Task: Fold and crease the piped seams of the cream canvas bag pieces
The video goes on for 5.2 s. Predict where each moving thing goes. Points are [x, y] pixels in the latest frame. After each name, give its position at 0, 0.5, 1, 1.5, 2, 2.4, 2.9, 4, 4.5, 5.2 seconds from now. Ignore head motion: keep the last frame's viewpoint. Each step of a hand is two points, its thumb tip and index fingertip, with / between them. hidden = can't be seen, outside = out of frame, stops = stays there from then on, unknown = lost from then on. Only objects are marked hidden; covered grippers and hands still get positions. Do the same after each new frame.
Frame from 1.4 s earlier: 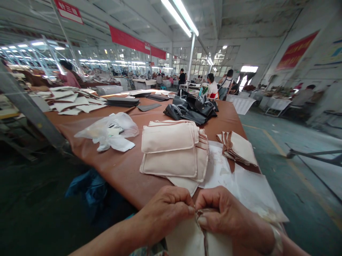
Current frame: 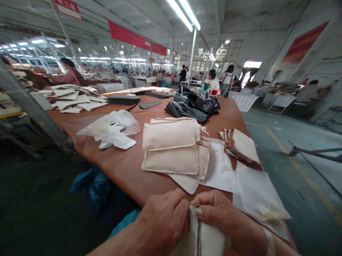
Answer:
cream canvas bag piece with brown piping: [199, 236] [196, 235] [193, 238] [189, 238] [192, 233] [190, 234] [188, 237] [195, 236] [190, 232] [193, 241]
left hand: [188, 212]/[187, 219] [184, 206]/[186, 212] [186, 207]/[185, 214] [179, 196]/[180, 205] [190, 208]/[188, 213] [188, 213]/[186, 216] [195, 209]/[187, 218] [181, 205]/[182, 214] [186, 194]/[182, 206] [201, 220]/[190, 226]
right hand: [193, 214]/[189, 215] [192, 213]/[190, 216] [188, 211]/[188, 218] [191, 220]/[189, 226] [192, 210]/[198, 225] [196, 216]/[204, 236] [194, 221]/[201, 234] [193, 216]/[191, 224] [192, 210]/[194, 217] [196, 218]/[195, 222]

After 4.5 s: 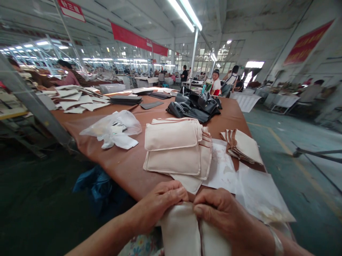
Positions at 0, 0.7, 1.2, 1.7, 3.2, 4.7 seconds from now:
cream canvas bag piece with brown piping: [192, 233] [195, 242] [189, 250] [189, 245] [200, 238] [198, 240]
left hand: [189, 195]/[184, 206] [204, 220]/[192, 226] [199, 224]/[188, 234] [190, 219]/[178, 229] [186, 238]/[178, 217] [191, 215]/[186, 222]
right hand: [194, 211]/[196, 217] [198, 219]/[197, 223] [205, 242]/[195, 234] [210, 239]/[203, 217] [198, 214]/[201, 219] [199, 214]/[202, 217]

